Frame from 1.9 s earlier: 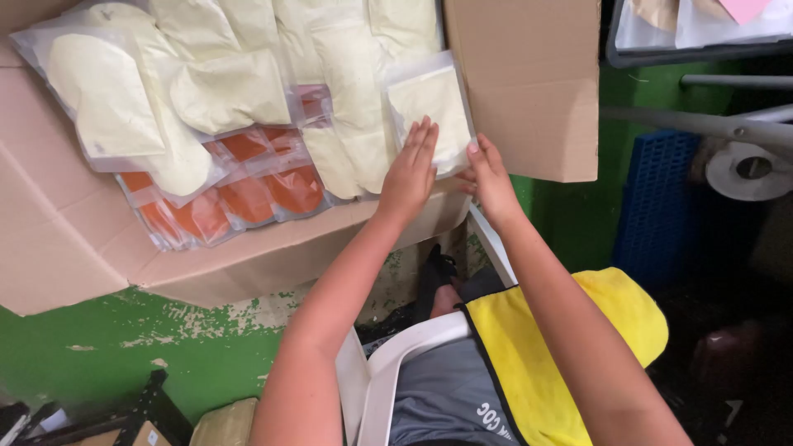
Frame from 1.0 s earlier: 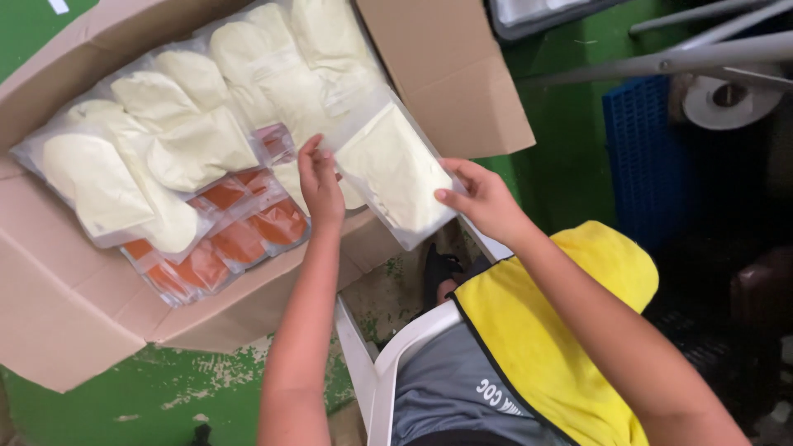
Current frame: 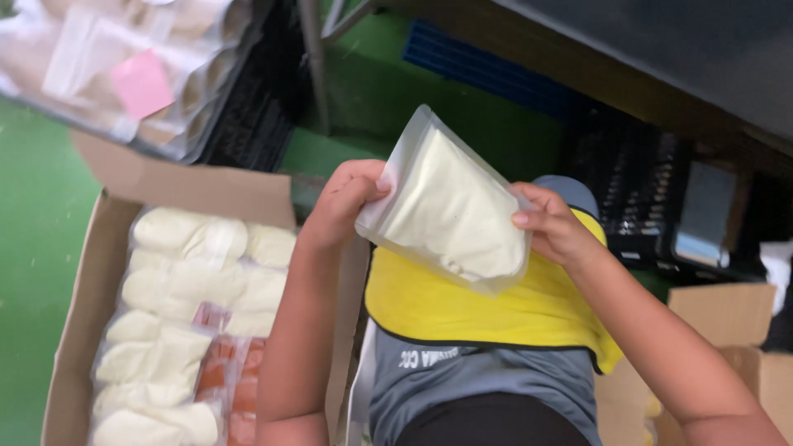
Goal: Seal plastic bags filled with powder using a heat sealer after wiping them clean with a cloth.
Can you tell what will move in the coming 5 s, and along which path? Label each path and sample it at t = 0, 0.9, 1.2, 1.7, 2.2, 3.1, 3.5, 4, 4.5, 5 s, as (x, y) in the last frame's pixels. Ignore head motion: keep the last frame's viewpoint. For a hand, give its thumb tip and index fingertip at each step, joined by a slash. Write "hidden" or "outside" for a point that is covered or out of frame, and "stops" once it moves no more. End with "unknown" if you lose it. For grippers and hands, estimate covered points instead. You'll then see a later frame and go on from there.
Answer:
clear pouch of pale yellow powder: (449, 202) (588, 201) (603, 219) (598, 234) (581, 253) (574, 256) (572, 259) (559, 257) stops
yellow cloth with black trim: (489, 295) (564, 270) (575, 266) (568, 266) (574, 270) (558, 265) (549, 267) (576, 268) (562, 266) (598, 267)
left hand: (386, 189)/(385, 203) (573, 199)/(570, 212) (588, 229)/(591, 241) (634, 277)/(622, 281) (617, 307)/(603, 310) (616, 320)/(597, 310) (618, 316)/(601, 313) (607, 314)/(593, 311) (628, 279)/(621, 277) (622, 251)/(609, 252)
right hand: (514, 220)/(499, 194) (624, 208)/(633, 204) (599, 253)/(603, 241) (593, 286)/(579, 279) (594, 318)/(590, 294) (594, 292)/(587, 298) (587, 297)/(582, 288) (598, 292)/(596, 274) (600, 280)/(589, 274) (616, 275)/(608, 271)

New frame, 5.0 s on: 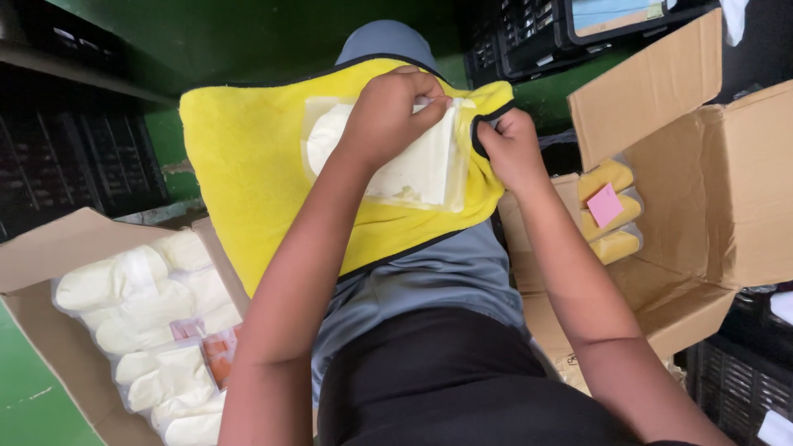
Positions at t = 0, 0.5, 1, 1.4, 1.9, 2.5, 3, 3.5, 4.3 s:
yellow cloth with black trim: (332, 181) (331, 180) (328, 183) (320, 191) (320, 193) (316, 197) (320, 195) (319, 196) (314, 197)
left hand: (446, 101)/(437, 108) (445, 119)/(445, 117) (441, 105)/(437, 119) (437, 110)/(435, 123) (440, 118)/(436, 130) (433, 112)/(429, 124) (430, 107)/(426, 119) (427, 108)/(420, 118) (425, 107)/(420, 116)
right hand: (477, 123)/(467, 123) (476, 146)/(469, 120) (460, 152)/(459, 116) (462, 145)/(457, 112) (458, 162)/(456, 122) (449, 138)/(442, 110) (455, 127)/(443, 110) (452, 128)/(441, 111) (449, 125)/(437, 115)

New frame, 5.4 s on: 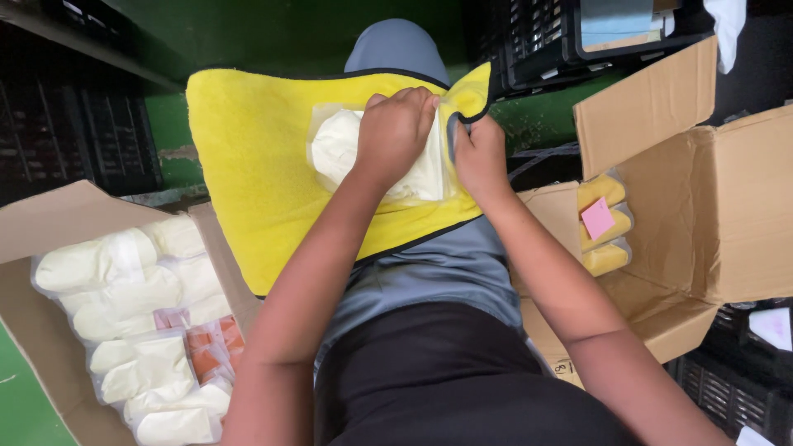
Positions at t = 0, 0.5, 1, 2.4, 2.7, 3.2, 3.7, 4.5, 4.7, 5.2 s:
clear pouch of pale yellow powder: (382, 151) (384, 153) (383, 145) (336, 78) (382, 53) (408, 132) (404, 133) (399, 146) stops
yellow cloth with black trim: (331, 172) (335, 172) (332, 167) (349, 172) (339, 172) (340, 178) (337, 177) (340, 165) stops
left hand: (436, 98)/(428, 111) (438, 103)/(431, 114) (434, 90)/(429, 102) (283, 68)/(266, 73) (382, 100)/(367, 96) (455, 199)/(447, 196) (456, 185)/(458, 186) (469, 108)/(449, 91) (464, 102)/(445, 110) (456, 102)/(446, 106)
right hand: (459, 120)/(455, 103) (449, 125)/(443, 112) (471, 111)/(457, 123) (496, 133)/(481, 127) (491, 139)/(480, 137) (472, 190)/(461, 162) (481, 149)/(477, 163) (483, 131)/(473, 120) (482, 121)/(474, 123) (480, 122)/(474, 119)

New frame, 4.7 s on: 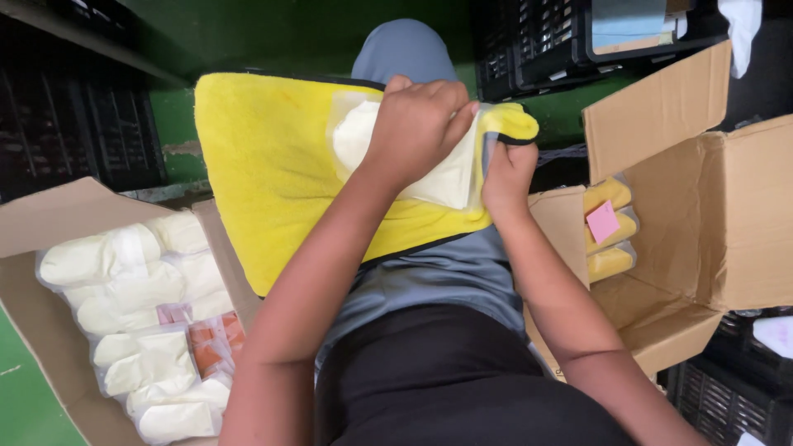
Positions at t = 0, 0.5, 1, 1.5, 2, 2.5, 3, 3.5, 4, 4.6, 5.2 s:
clear pouch of pale yellow powder: (406, 151) (404, 153) (405, 122) (381, 170) (406, 40) outside outside outside outside outside outside
yellow cloth with black trim: (343, 176) (344, 176) (352, 217) stops
left hand: (472, 107)/(452, 115) (464, 107)/(452, 110) (407, 92)/(402, 100) (387, 188)/(363, 158) (421, 152)/(383, 53) outside unknown
right hand: (489, 125)/(480, 127) (487, 126)/(480, 123) (567, 146)/(557, 123) (441, 144)/(427, 146) outside unknown

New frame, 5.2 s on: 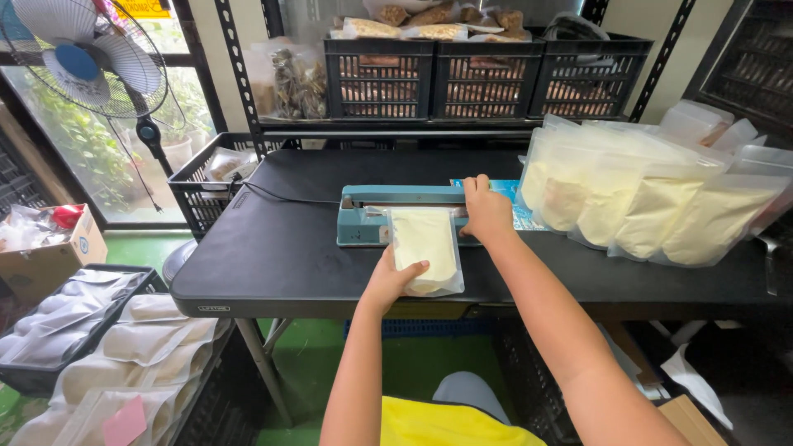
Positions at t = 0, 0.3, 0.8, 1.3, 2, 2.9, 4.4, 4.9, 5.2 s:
clear pouch of pale yellow powder: (425, 249) (426, 250) (425, 250) (429, 249) (565, 227) (622, 216) hidden hidden hidden
left hand: (434, 260)/(403, 240) (433, 260)/(401, 241) (438, 258)/(405, 240) (439, 257)/(406, 241) (570, 272)/(536, 226) (603, 274)/(605, 254) (228, 441)/(216, 421) outside outside
right hand: (464, 237)/(472, 187) (464, 234)/(472, 188) (464, 233)/(471, 188) (468, 227)/(471, 175) (578, 186)/(583, 187) (655, 176)/(652, 180) (276, 377)/(262, 362) outside outside

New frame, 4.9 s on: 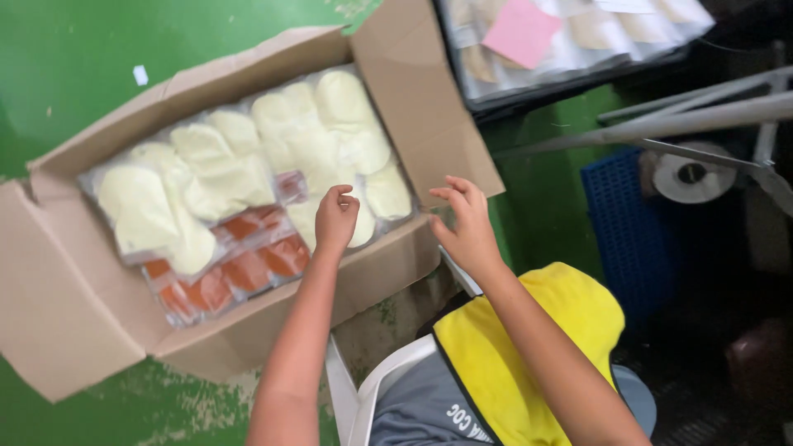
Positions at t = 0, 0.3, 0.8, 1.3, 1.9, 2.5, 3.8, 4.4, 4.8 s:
clear pouch of pale yellow powder: (353, 120) (353, 120) (352, 110) (356, 113) (404, 174) (745, 347) outside outside outside
left hand: (356, 202)/(350, 190) (344, 198)/(336, 190) (355, 157)/(347, 162) (360, 151)/(362, 158) (382, 180)/(385, 187) (626, 324)/(634, 241) (640, 437)/(590, 428) outside/(567, 443) (638, 382)/(623, 380)
right hand: (433, 221)/(432, 193) (397, 218)/(392, 194) (392, 201)/(387, 178) (394, 198)/(388, 173) (438, 207)/(434, 203) (775, 366)/(744, 358) outside outside outside/(655, 445)

